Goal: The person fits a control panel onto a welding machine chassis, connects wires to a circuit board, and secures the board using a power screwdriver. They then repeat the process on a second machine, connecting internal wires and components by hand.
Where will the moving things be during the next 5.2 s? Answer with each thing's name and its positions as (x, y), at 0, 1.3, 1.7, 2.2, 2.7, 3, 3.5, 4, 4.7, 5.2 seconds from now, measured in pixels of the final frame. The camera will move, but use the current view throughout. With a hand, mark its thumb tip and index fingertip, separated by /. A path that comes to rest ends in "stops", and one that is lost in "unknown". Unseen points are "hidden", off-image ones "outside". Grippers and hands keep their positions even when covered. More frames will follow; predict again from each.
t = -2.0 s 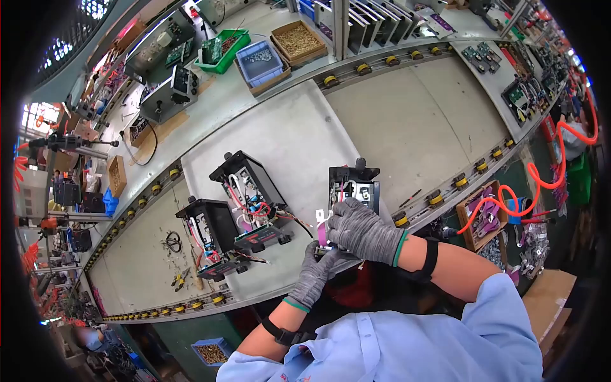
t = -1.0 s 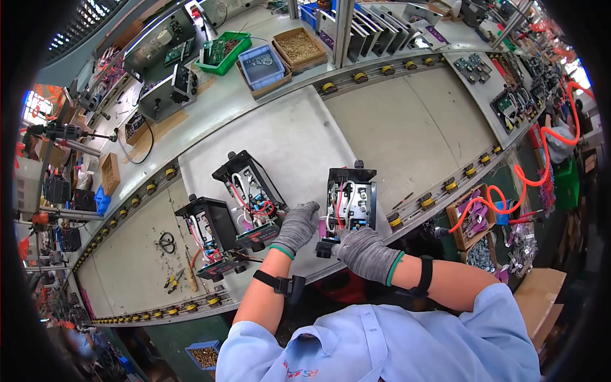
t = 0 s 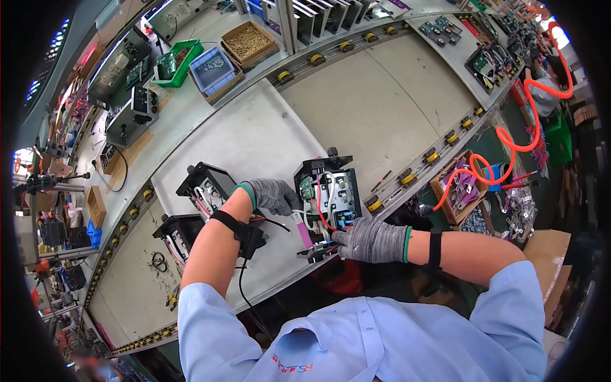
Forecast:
open black welding machine chassis with wired control panel: (328, 201) (314, 204) (313, 202) (315, 203) (315, 202) (315, 201) (316, 201) (316, 201) (311, 208) (313, 207)
left hand: (287, 215)/(296, 211) (298, 249)/(299, 245) (297, 263)/(294, 244) (297, 264)/(292, 244) (298, 264)/(292, 243) (298, 264)/(292, 243) (299, 265)/(291, 244) (298, 263)/(290, 245) (299, 259)/(295, 242) (300, 254)/(301, 243)
right hand: (345, 252)/(340, 246) (321, 241)/(314, 235) (305, 242)/(299, 235) (296, 248)/(287, 236) (300, 247)/(300, 243) (301, 247)/(299, 244) (304, 243)/(302, 240) (302, 242)/(291, 232) (312, 222)/(305, 215) (335, 247)/(342, 247)

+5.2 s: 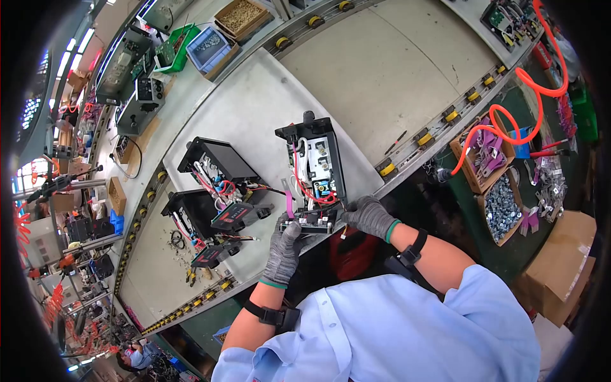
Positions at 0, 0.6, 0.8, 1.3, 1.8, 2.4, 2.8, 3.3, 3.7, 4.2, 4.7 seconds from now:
open black welding machine chassis with wired control panel: (314, 172) (315, 170) (314, 169) (312, 170) (313, 170) (300, 177) (304, 172) (313, 168) (313, 169) (307, 169) (315, 167)
left hand: (295, 224)/(302, 211) (295, 223)/(302, 210) (295, 222)/(301, 210) (295, 225)/(300, 211) (296, 222)/(297, 211) (285, 221)/(272, 206) (314, 206)/(311, 207) (312, 208)/(308, 208) (326, 210)/(318, 209) (304, 215)/(300, 201) (318, 201)/(306, 195)
right hand: (342, 215)/(351, 217) (344, 216)/(351, 227) (336, 212)/(343, 225) (325, 216)/(331, 216) (327, 241)/(332, 222) (327, 243)/(319, 221) (326, 251)/(312, 225) (329, 239)/(315, 223) (330, 234)/(318, 226) (324, 235)/(312, 228) (329, 234)/(317, 225)

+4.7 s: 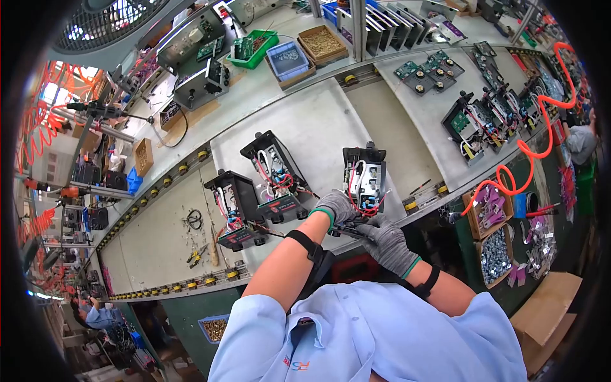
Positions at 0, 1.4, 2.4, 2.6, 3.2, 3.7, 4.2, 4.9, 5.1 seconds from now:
open black welding machine chassis with wired control panel: (365, 185) (362, 187) (364, 167) stops
open black welding machine chassis with wired control panel: (276, 176) (276, 176) (276, 176) (277, 174) (285, 180) (285, 181) (288, 179) (294, 181) (290, 180)
left hand: (356, 214)/(345, 208) (333, 227)/(330, 228) (265, 210)/(277, 220) (267, 200)/(279, 209) (286, 217)/(289, 217) (274, 220)/(275, 211) (271, 205)/(274, 206) (280, 221)/(284, 218) (281, 224)/(283, 217)
right hand: (366, 238)/(360, 228) (391, 182)/(398, 174) (291, 162)/(300, 149) (277, 156)/(287, 149) (282, 177)/(294, 172) (282, 221)/(283, 218) (285, 219)/(281, 215) (322, 227)/(325, 218) (318, 227)/(319, 218)

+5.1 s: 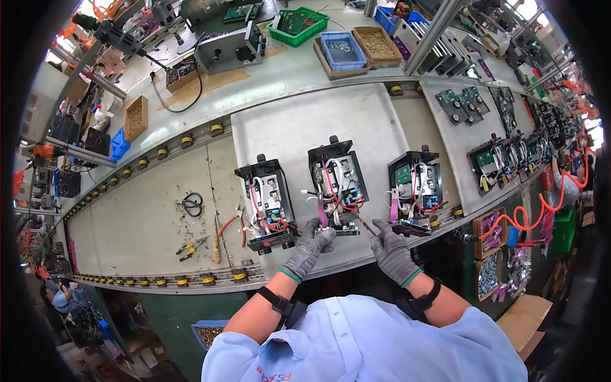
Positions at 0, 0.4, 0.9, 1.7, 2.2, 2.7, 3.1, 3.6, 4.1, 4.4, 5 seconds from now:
left hand: (332, 231)/(325, 221) (332, 227)/(322, 221) (327, 219)/(325, 218) (331, 224)/(324, 226) (333, 229)/(331, 228) (329, 230)/(327, 229) (334, 233)/(316, 221) (329, 223)/(325, 220) (329, 226)/(326, 238) (330, 231)/(329, 229) (330, 236)/(326, 229)
right hand: (374, 239)/(374, 229) (343, 223)/(337, 215) (344, 216)/(342, 211) (342, 215)/(340, 212) (349, 227)/(346, 221) (332, 215)/(330, 214) (337, 218)/(332, 213) (340, 220)/(337, 213) (338, 214)/(335, 210) (331, 224)/(328, 218) (330, 223)/(324, 221)

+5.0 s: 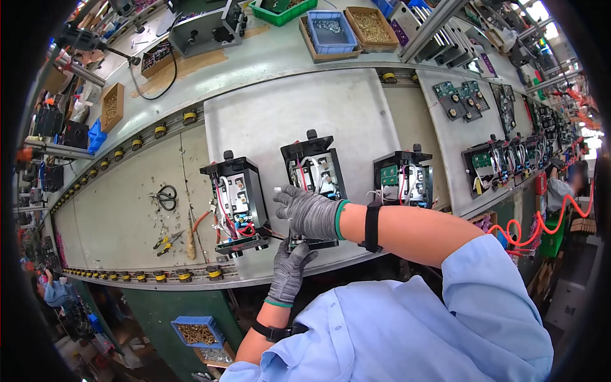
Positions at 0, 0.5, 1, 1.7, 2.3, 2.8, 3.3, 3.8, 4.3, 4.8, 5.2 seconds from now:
right hand: (304, 228)/(298, 225) (309, 227)/(303, 224) (309, 225)/(303, 222) (307, 228)/(295, 219) (305, 231)/(301, 228) (346, 263)/(345, 256) (334, 240)/(336, 237) (346, 223)/(341, 233) (332, 227)/(334, 225) (345, 249)/(341, 231) (336, 250)/(339, 232)

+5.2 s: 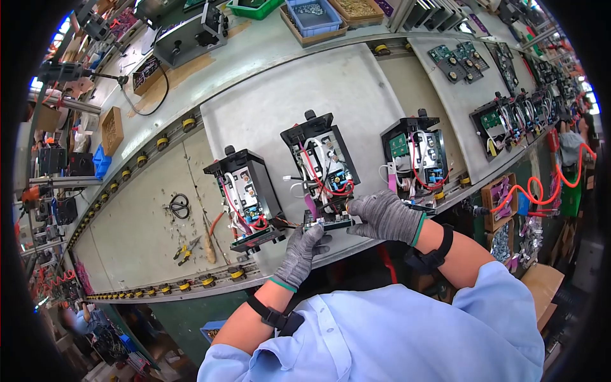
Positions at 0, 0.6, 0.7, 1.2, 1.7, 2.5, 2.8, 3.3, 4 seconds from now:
open black welding machine chassis with wired control panel: (322, 165) (323, 167) (323, 165) (342, 150) stops
left hand: (317, 226)/(322, 222) (320, 223)/(325, 220) (321, 221)/(326, 217) (333, 235)/(330, 230) (267, 279)/(270, 273) (264, 277)/(259, 263) (229, 247)/(233, 250) (244, 241)/(252, 239) (248, 246)/(248, 236)
right hand: (354, 232)/(354, 212) (328, 132)/(341, 132) (329, 130)/(342, 130) (315, 166)/(312, 155) (300, 233)/(304, 226) (288, 231)/(282, 221) (284, 228)/(283, 219) (319, 241)/(313, 235) (275, 237)/(273, 231)

